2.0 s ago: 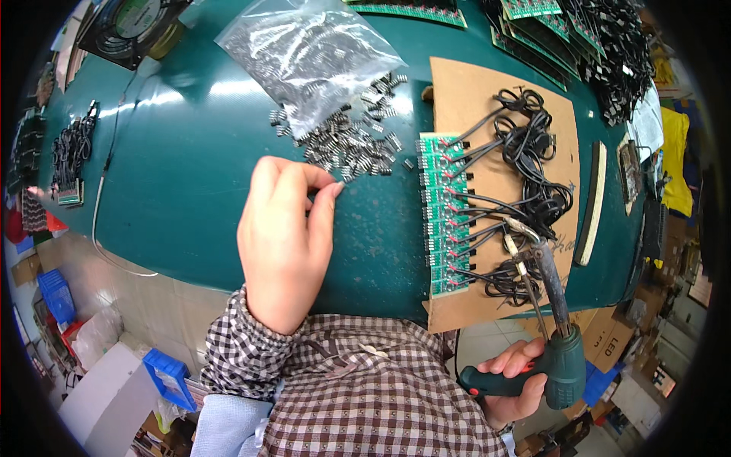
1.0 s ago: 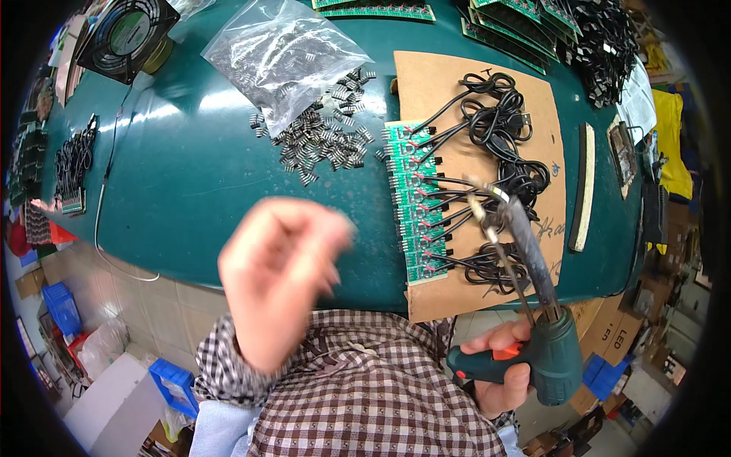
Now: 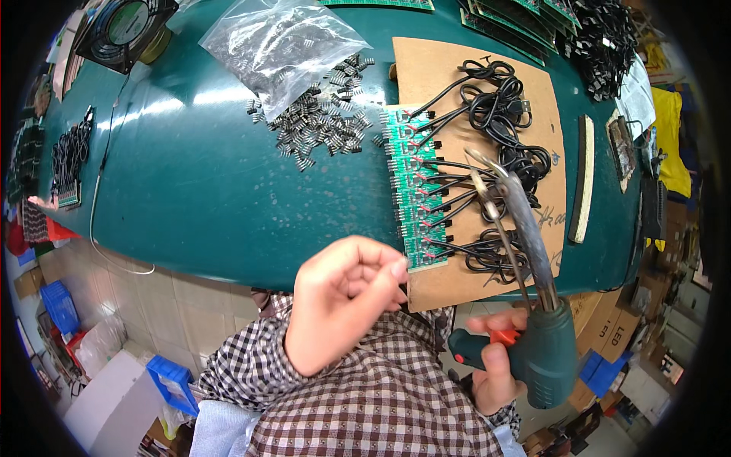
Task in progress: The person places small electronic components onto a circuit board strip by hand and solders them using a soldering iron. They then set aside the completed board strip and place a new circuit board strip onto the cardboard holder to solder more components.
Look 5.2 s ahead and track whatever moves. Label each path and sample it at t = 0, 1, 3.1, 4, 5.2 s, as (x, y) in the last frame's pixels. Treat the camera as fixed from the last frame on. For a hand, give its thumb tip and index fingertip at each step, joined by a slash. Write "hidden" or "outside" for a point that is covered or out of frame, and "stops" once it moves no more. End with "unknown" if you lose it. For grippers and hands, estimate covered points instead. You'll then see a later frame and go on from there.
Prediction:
green soldering gun: (549, 320) (515, 350) (507, 349) (540, 349) (549, 302)
small black pin connector: (407, 270) hidden hidden (404, 246) (404, 246)
right hand: (481, 349)/(504, 312) (495, 384)/(481, 360) (485, 385)/(479, 358) (515, 387)/(501, 354) (456, 345)/(493, 307)

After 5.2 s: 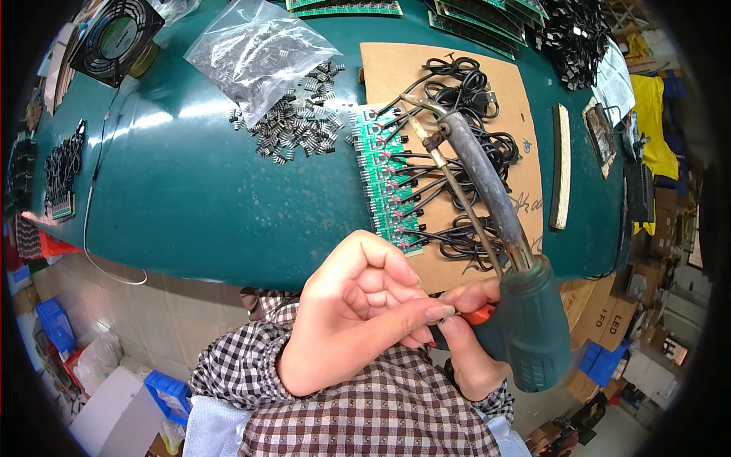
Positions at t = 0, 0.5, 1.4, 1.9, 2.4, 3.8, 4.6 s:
green soldering gun: (528, 283) (540, 300) (534, 335) (501, 347) (494, 345) (489, 355) (488, 351)
small black pin connector: (448, 314) (445, 329) (381, 254) stops
left hand: (427, 307)/(399, 270) (428, 315)/(424, 284) (372, 260)/(370, 259) (379, 261)/(375, 262) stops
right hand: (437, 333)/(471, 292) (444, 337)/(477, 316) (480, 365)/(500, 327) (478, 378)/(471, 352) (472, 378)/(467, 355) (459, 384)/(461, 357) (455, 382)/(456, 360)

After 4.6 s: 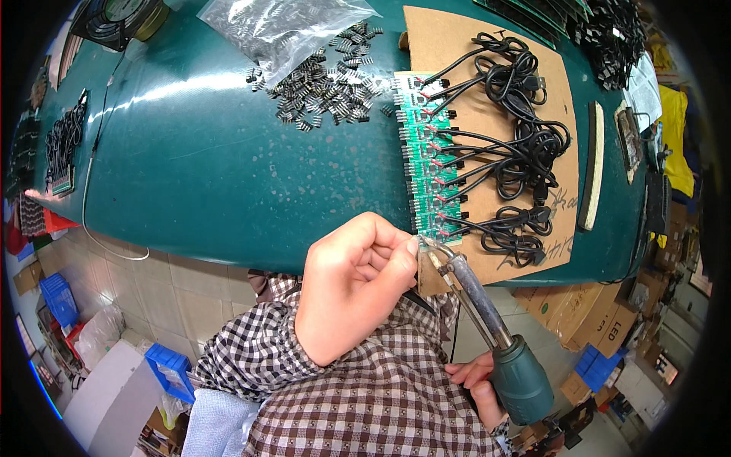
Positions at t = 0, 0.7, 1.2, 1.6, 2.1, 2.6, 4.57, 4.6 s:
green soldering gun: (511, 352) (511, 357) (522, 357) (535, 353) (547, 343) (552, 338) (673, 300) (675, 321)
circuit board strip with black cables: (431, 160) (431, 160) (431, 160) (431, 160) (424, 164) (423, 163) (78, 159) (80, 150)
right hand: (475, 383)/(476, 358) (479, 386)/(480, 360) (489, 385)/(487, 361) (507, 384)/(496, 360) (520, 376)/(512, 348) (526, 371)/(519, 342) (668, 320)/(662, 297) (674, 317)/(668, 294)

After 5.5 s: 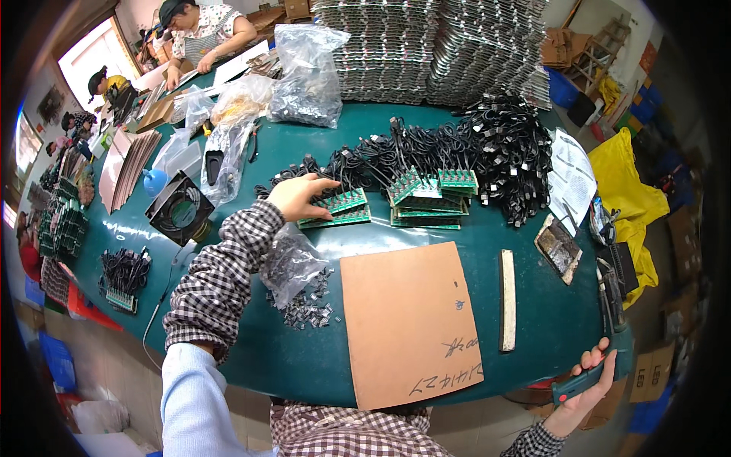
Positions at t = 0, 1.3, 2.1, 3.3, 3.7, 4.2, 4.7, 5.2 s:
green soldering gun: (620, 337) (580, 366) (497, 348) (412, 328) (421, 328) (411, 336) (432, 342) (442, 354)
circuit board strip with black cables: (337, 203) (350, 334) stops
small black pin connector: hidden hidden (323, 306) (363, 351) (368, 356) (362, 358) (339, 316) (341, 312)
left hand: (327, 216)/(336, 181) (330, 345)/(336, 328) (317, 316)/(316, 308) (349, 349)/(355, 347) (356, 359)/(363, 353) (351, 364)/(351, 358) (334, 318)/(335, 319) (336, 313)/(339, 315)
right hand: (614, 351)/(606, 341) (575, 378)/(561, 370) (492, 377)/(477, 363) (367, 358)/(375, 346) (372, 362)/(387, 346) (368, 363)/(378, 351) (423, 372)/(417, 356) (426, 382)/(424, 365)

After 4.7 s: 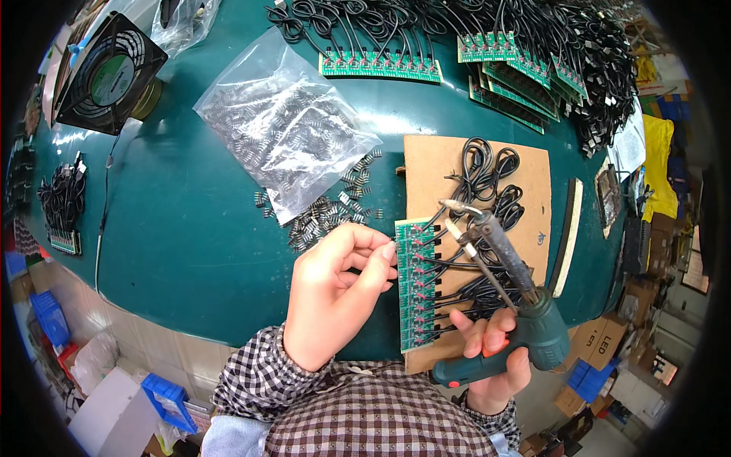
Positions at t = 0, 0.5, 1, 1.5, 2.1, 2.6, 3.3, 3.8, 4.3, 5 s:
green soldering gun: (537, 308) (539, 323) (525, 340) (508, 345) (499, 336) (498, 337) (509, 341) (501, 337) (498, 340) (503, 345)
right hand: (526, 355)/(507, 320) (521, 364)/(505, 328) (506, 377)/(496, 342) (489, 378)/(481, 350) (476, 373)/(475, 343) (476, 373)/(476, 340) (483, 375)/(481, 343) (477, 373)/(476, 342) (475, 376)/(475, 346) (481, 382)/(477, 355)

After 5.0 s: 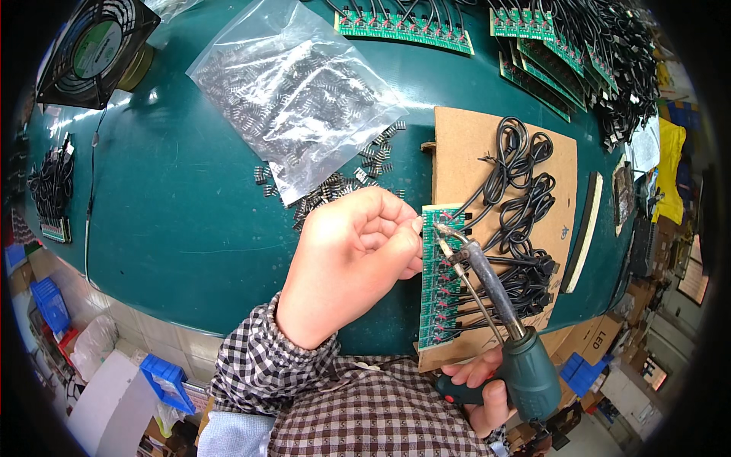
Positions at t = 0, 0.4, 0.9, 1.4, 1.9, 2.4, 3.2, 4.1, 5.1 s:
green soldering gun: (522, 344) (552, 347) (557, 341) (559, 305) (570, 290) (538, 332) (537, 348) (522, 347) (514, 344)
small black pin connector: hidden hidden (412, 226) (466, 341) (480, 357) (460, 352) (420, 234) stops
left hand: (417, 224)/(414, 227) (349, 246)/(353, 230) (397, 226)/(398, 218) (435, 347)/(448, 343) (453, 373)/(465, 365) (439, 362)/(444, 351) (413, 241)/(415, 243) stops
right hand: (498, 383)/(492, 352) (531, 380)/(522, 345) (538, 380)/(527, 346) (521, 359)/(528, 309) (488, 356)/(534, 306) (461, 349)/(477, 336) (515, 385)/(507, 344) (501, 383)/(494, 351) (488, 382)/(478, 360)

